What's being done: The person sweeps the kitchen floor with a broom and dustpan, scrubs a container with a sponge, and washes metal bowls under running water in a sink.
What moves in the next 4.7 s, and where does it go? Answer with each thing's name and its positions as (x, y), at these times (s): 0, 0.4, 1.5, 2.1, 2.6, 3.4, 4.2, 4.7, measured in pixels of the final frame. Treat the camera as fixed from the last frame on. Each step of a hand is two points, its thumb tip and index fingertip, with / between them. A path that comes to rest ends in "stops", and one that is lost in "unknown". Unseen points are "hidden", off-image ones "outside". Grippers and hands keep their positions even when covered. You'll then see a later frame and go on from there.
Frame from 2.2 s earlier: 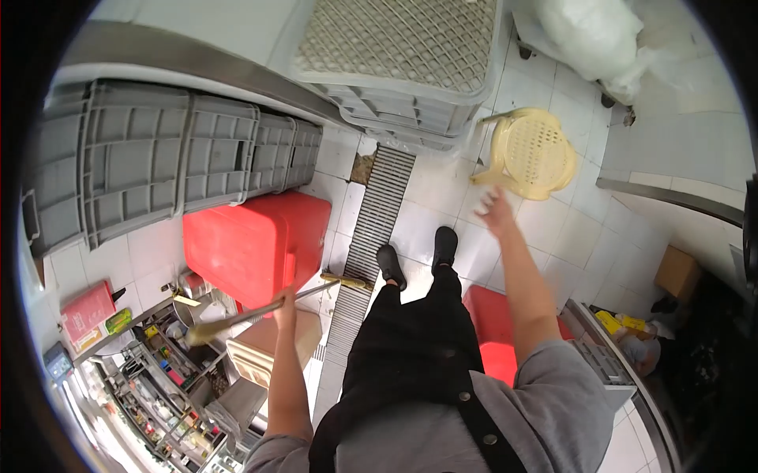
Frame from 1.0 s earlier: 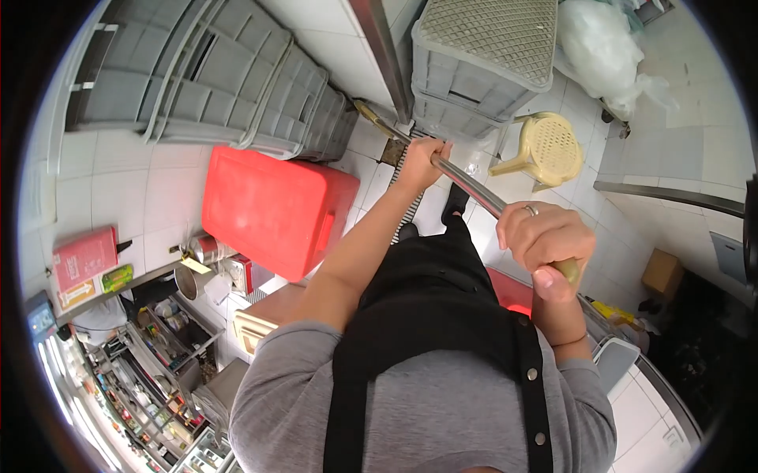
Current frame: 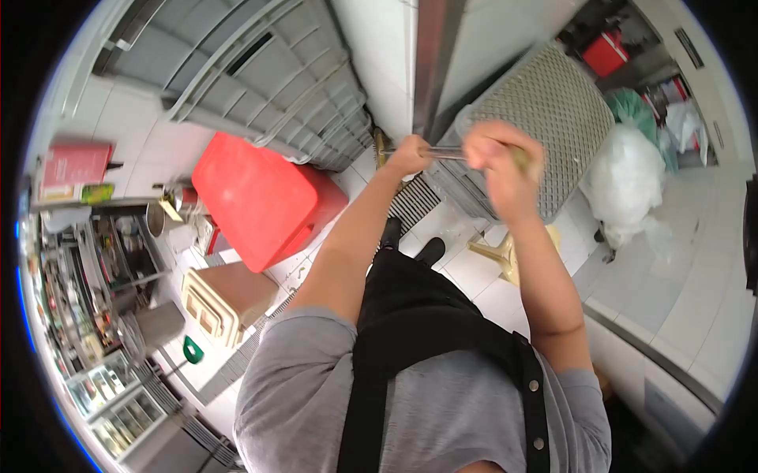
broom with metal handle: (429, 153) (406, 173) (360, 191) (388, 207) (314, 277) (238, 342) (243, 362) (235, 401)
left hand: (430, 156)/(424, 156) (419, 174)/(414, 173) (375, 189)/(372, 191) (414, 194)/(412, 194) (346, 259)/(343, 260) (268, 311)/(268, 316) (262, 329)/(265, 333) (254, 364)/(256, 368)
right hand: (482, 145)/(477, 155) (446, 167)/(444, 178) (387, 200)/(399, 209) (423, 281)/(435, 281) (291, 306)/(302, 309) (215, 379)/(217, 380) (235, 404)/(230, 402) (212, 440)/(214, 439)

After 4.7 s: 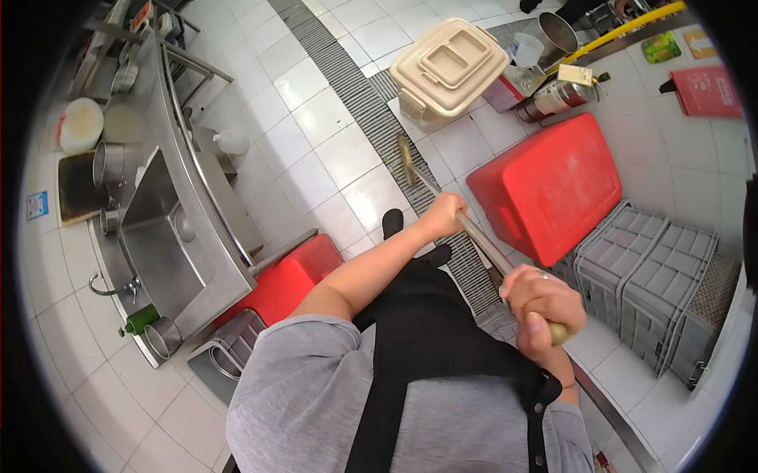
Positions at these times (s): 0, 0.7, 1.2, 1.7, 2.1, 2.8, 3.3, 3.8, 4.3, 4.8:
broom with metal handle: (459, 216) (397, 155) (407, 87) (415, 57) (385, 51) (306, 78) (264, 112) (274, 48) (273, 2) (291, 75)
left hand: (464, 215)/(455, 214) (427, 157)/(416, 160) (430, 106)/(424, 111) (431, 85)/(428, 89) (403, 76)/(400, 80) (360, 89)/(350, 98) (299, 117)/(298, 125) (311, 62)/(310, 69) (305, 15)/(304, 20) (304, 109)/(304, 110)
right hand: (526, 308)/(525, 312) (469, 185)/(464, 200) (476, 14)/(490, 37) outside outside outside/(300, 9) (230, 55)/(252, 54) outside outside (325, 9)/(327, 15)

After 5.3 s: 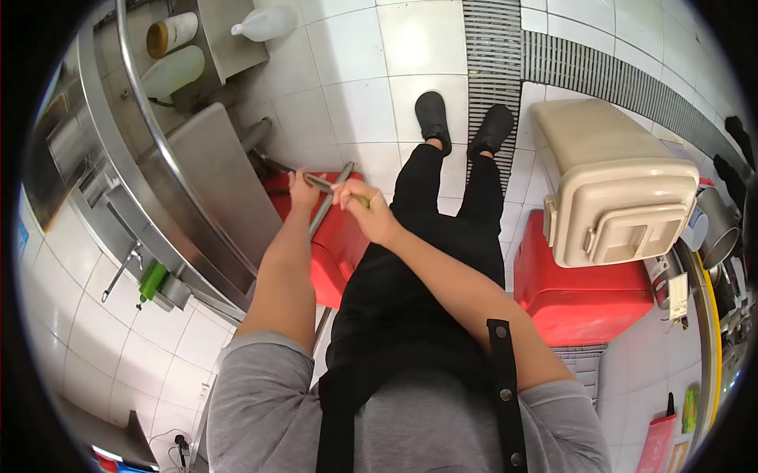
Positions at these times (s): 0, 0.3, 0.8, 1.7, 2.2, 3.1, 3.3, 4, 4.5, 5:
broom with metal handle: (310, 180) (423, 166) (432, 175) (335, 189) (495, 193) (373, 183) (231, 345) (293, 165) (260, 134) (122, 61)
left hand: (321, 175)/(311, 172) (434, 158)/(430, 159) (446, 170)/(437, 174) (345, 179)/(336, 183) (523, 174)/(506, 180) (436, 124)/(423, 135) (373, 186)/(353, 199) (321, 152)/(314, 156) (290, 117)/(282, 126) outside/(368, 10)
right hand: (349, 202)/(346, 204) (572, 230)/(553, 236) (636, 236)/(616, 254) (388, 257)/(393, 259) unknown

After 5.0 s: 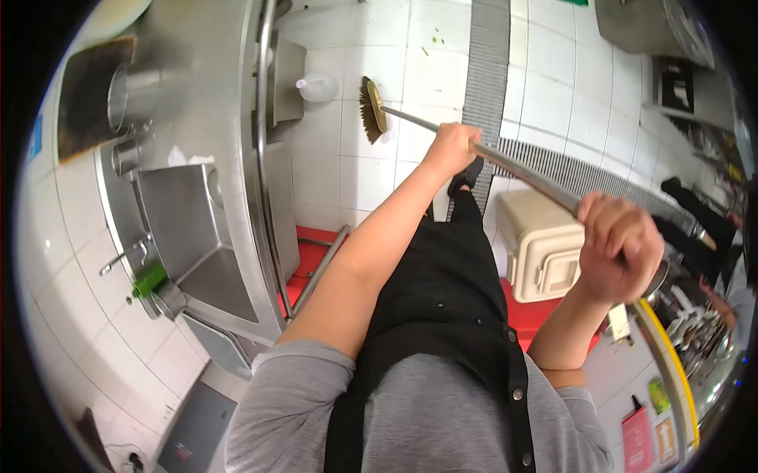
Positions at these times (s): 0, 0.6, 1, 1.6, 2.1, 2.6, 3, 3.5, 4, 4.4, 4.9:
broom with metal handle: (474, 147) (456, 135) (542, 54) outside outside outside outside outside outside outside hidden
left hand: (480, 135)/(473, 145) (450, 134)/(447, 134) (523, 45)/(516, 65) outside outside outside outside (465, 1)/(453, 2) outside outside outside
right hand: (641, 244)/(619, 252) (595, 126)/(581, 151) unknown

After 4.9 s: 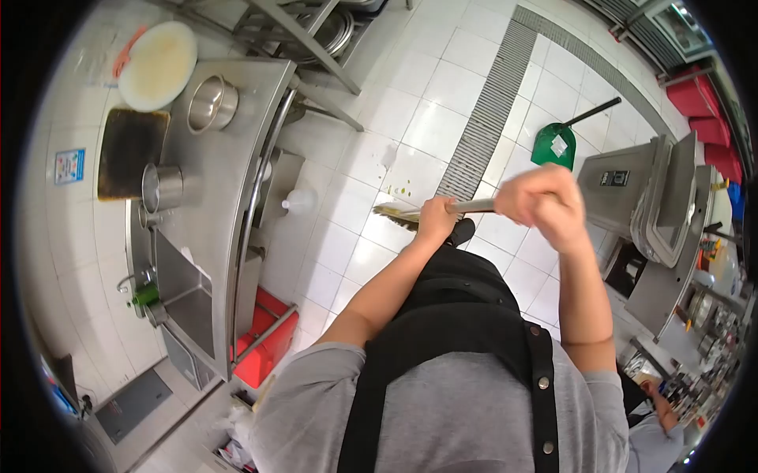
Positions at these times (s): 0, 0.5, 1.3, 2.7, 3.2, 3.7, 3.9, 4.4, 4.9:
broom with metal handle: (451, 208) (546, 229) (537, 218) (599, 267) (551, 295) (574, 266) (585, 259) (516, 127) (436, 164)
green long-handled dustpan: (554, 145) (554, 145) (554, 145) (554, 145) (556, 149) (515, 126) (460, 119) (386, 195) (377, 205)
left hand: (452, 197)/(449, 204) (542, 228)/(541, 226) (528, 224)/(521, 224) (608, 179)/(606, 168) (606, 108)/(603, 109) (496, 114)/(487, 116) (455, 169)/(449, 175) (403, 255)/(407, 260) (348, 229)/(348, 229)
right hand: (536, 209)/(541, 218) (702, 345)/(688, 338) (633, 347)/(617, 339) (595, 333)/(592, 331) (535, 317)/(532, 322) (587, 321)/(590, 320) (599, 301)/(602, 294) (547, 156)/(540, 133) (443, 170)/(444, 160)

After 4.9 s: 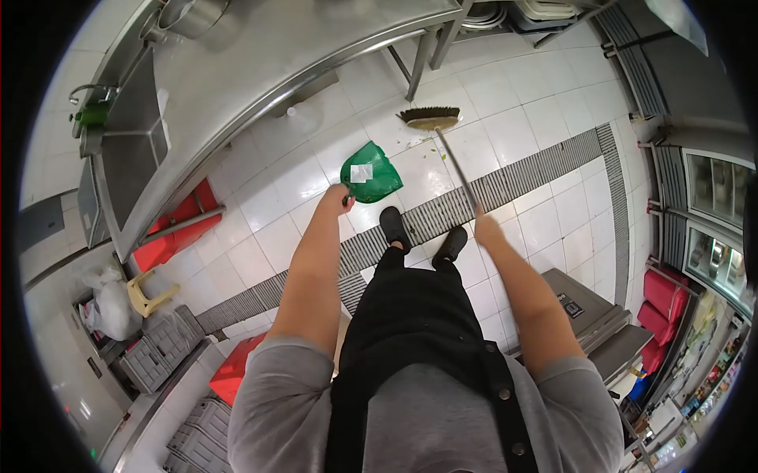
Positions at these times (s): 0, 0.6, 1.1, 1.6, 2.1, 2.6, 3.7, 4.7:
broom with metal handle: (475, 205) (499, 246) (444, 270) (471, 225) (484, 243) (508, 249) (505, 197) (540, 213)
green long-handled dustpan: (368, 174) (376, 171) (375, 173) (373, 180) (375, 182) (373, 184) (395, 229) (461, 238)
left hand: (346, 191)/(347, 193) (336, 205)/(338, 208) (355, 185)/(352, 184) (337, 205)/(338, 205) (346, 220)/(344, 221) (358, 230)/(356, 230) (434, 296)/(436, 296) (502, 278)/(502, 275)
right hand: (478, 216)/(483, 206) (499, 285)/(509, 259) (452, 303)/(455, 274) (472, 248)/(475, 220) (508, 280)/(499, 247) (539, 271)/(520, 247) (554, 200)/(520, 189) (562, 189)/(536, 199)

